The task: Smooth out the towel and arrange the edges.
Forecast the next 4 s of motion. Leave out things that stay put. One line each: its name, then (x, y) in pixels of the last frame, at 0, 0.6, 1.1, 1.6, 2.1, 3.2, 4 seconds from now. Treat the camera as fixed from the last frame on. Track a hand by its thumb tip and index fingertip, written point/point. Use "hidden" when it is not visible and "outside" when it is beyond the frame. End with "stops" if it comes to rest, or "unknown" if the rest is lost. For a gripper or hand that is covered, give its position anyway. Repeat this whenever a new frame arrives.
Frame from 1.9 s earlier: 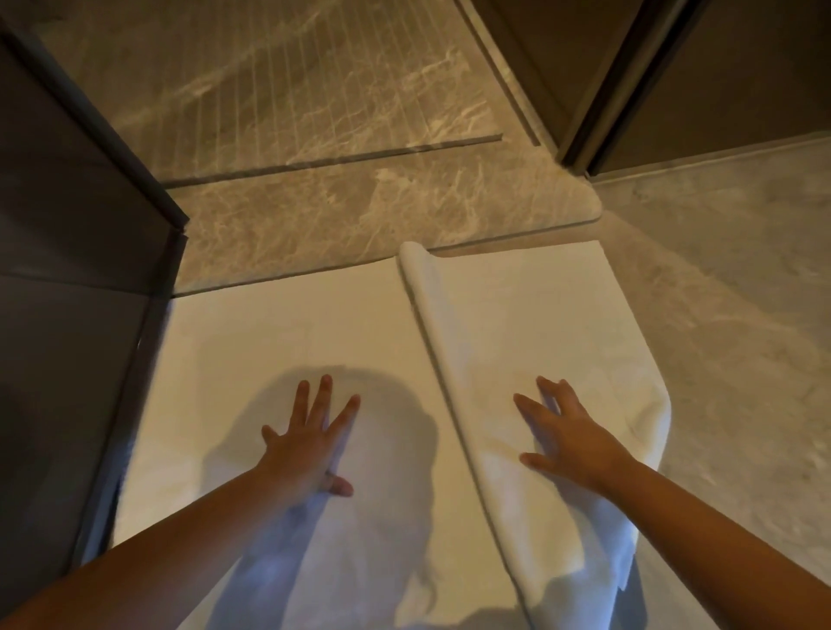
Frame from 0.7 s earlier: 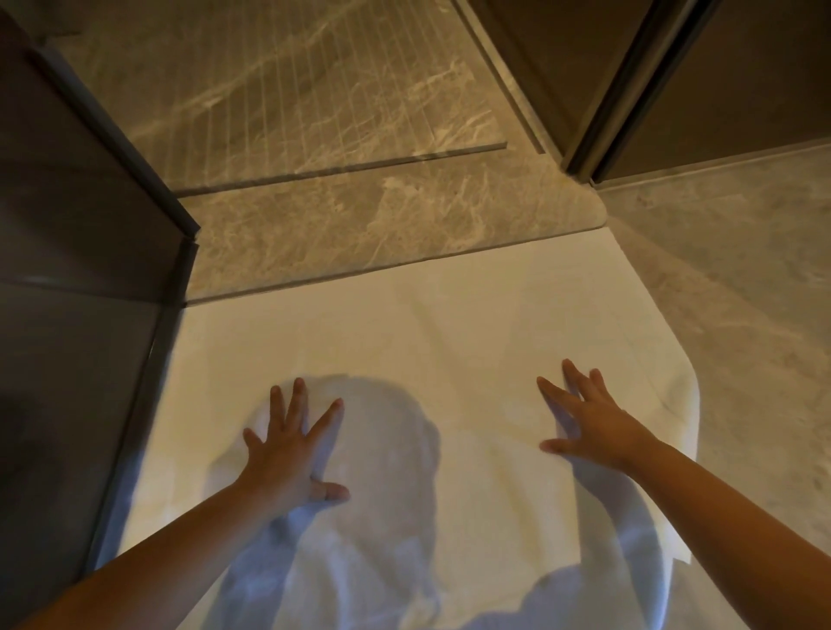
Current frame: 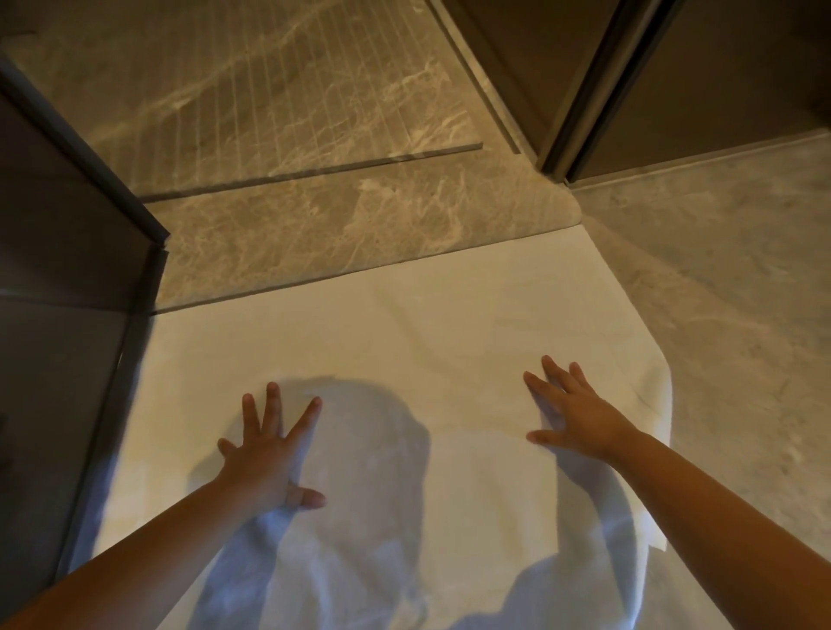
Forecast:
white towel: (383, 435) (341, 437) (371, 427) (417, 450) (415, 453) (407, 461) (414, 453)
left hand: (328, 495)/(308, 392) (460, 534)/(467, 472) (480, 490)/(495, 446) (604, 445)/(591, 425) (590, 527)/(571, 488) (583, 539)/(568, 499) (584, 546)/(567, 502)
right hand: (525, 433)/(528, 366) (631, 549)/(614, 492) (660, 536)/(659, 501) (680, 462)/(669, 446) (669, 485)/(671, 483) (689, 518)/(697, 515) (776, 540)/(783, 530)

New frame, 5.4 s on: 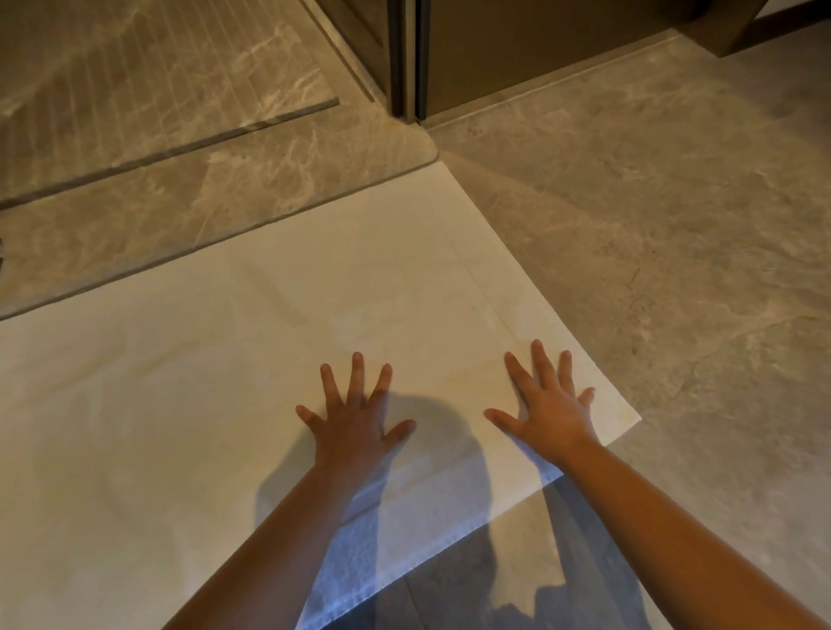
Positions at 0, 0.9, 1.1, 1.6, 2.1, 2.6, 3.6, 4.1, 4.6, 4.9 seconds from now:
white towel: (266, 396) (277, 383) (282, 381) (291, 372) (292, 373) (283, 383) (295, 373) (299, 375) (301, 383) (300, 382)
left hand: (412, 417)/(385, 364) (371, 372)/(358, 336) (372, 375)/(357, 346) (364, 380)/(353, 359) (379, 397)/(370, 379) (374, 396)/(369, 381) (271, 410)/(258, 378) (271, 408)/(258, 378) (268, 406)/(256, 378) (317, 377)/(305, 358)
right hand: (486, 410)/(511, 351) (417, 372)/(418, 329) (390, 367)/(385, 328) (487, 347)/(483, 318) (512, 358)/(515, 320) (533, 389)/(552, 358) (244, 324)/(234, 291) (345, 267)/(349, 239) (427, 262)/(429, 231) (354, 291)/(349, 259)

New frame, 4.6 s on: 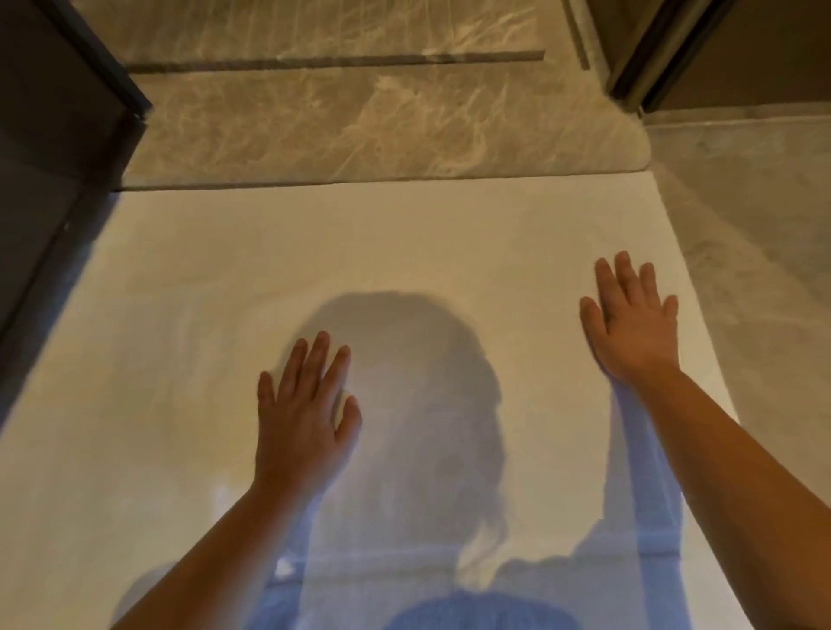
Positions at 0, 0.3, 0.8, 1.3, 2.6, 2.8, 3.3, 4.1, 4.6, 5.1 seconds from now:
white towel: (390, 383) (390, 384) (394, 371) (390, 372) (356, 392) (339, 393) (314, 398) (341, 376) (349, 386) (352, 386)
left hand: (349, 400)/(344, 356) (414, 392)/(405, 358) (423, 393)/(415, 357) (422, 392)/(413, 354) (248, 427)/(232, 384) (248, 427)/(228, 385) (226, 423)/(218, 385) (125, 304)/(106, 270) (169, 378)/(173, 337) (77, 485)/(62, 435)
right hand: (586, 299)/(602, 261) (485, 301)/(493, 259) (557, 222)/(583, 195) (570, 227)/(594, 197) (258, 373)/(261, 319) (240, 300)/(247, 257) (258, 303)/(255, 260) (281, 329)/(292, 284) (287, 332)/(293, 285) (288, 333)/(293, 285)

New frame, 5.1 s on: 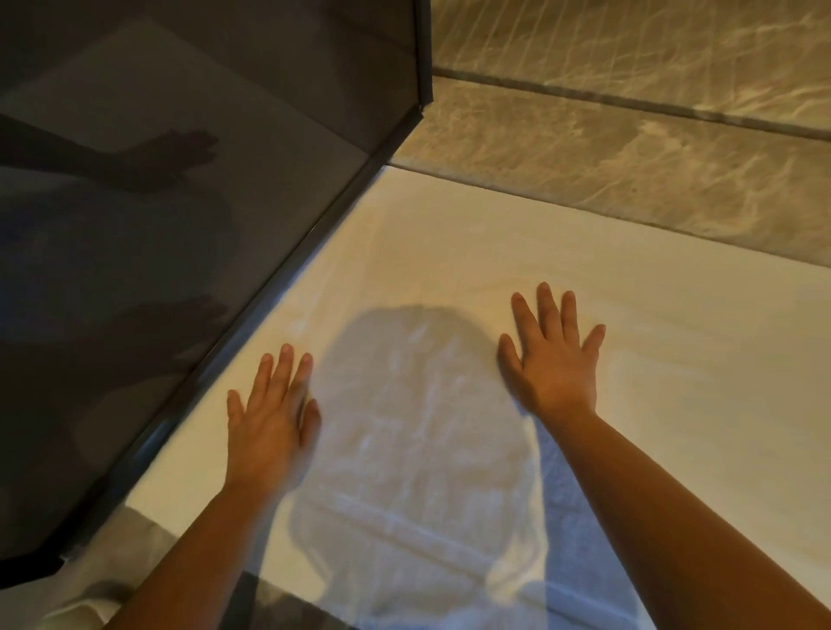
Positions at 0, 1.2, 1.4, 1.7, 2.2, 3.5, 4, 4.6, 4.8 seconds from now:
white towel: (565, 409) (564, 440) (584, 444) (599, 446) (603, 472) (592, 456) (587, 441) (580, 426) (574, 425)
left hand: (313, 398)/(304, 351) (369, 462)/(357, 410) (462, 510)/(456, 451) (494, 551)/(480, 478) outside/(641, 591) outside/(578, 536) (515, 498)/(504, 440) (495, 475)/(488, 423) (476, 471)/(469, 437)
right hand: (506, 335)/(521, 292) (500, 476)/(536, 421) (511, 544)/(540, 477) outside/(682, 581) outside outside (646, 584)/(671, 513) (627, 385)/(649, 341) (611, 364)/(640, 327)

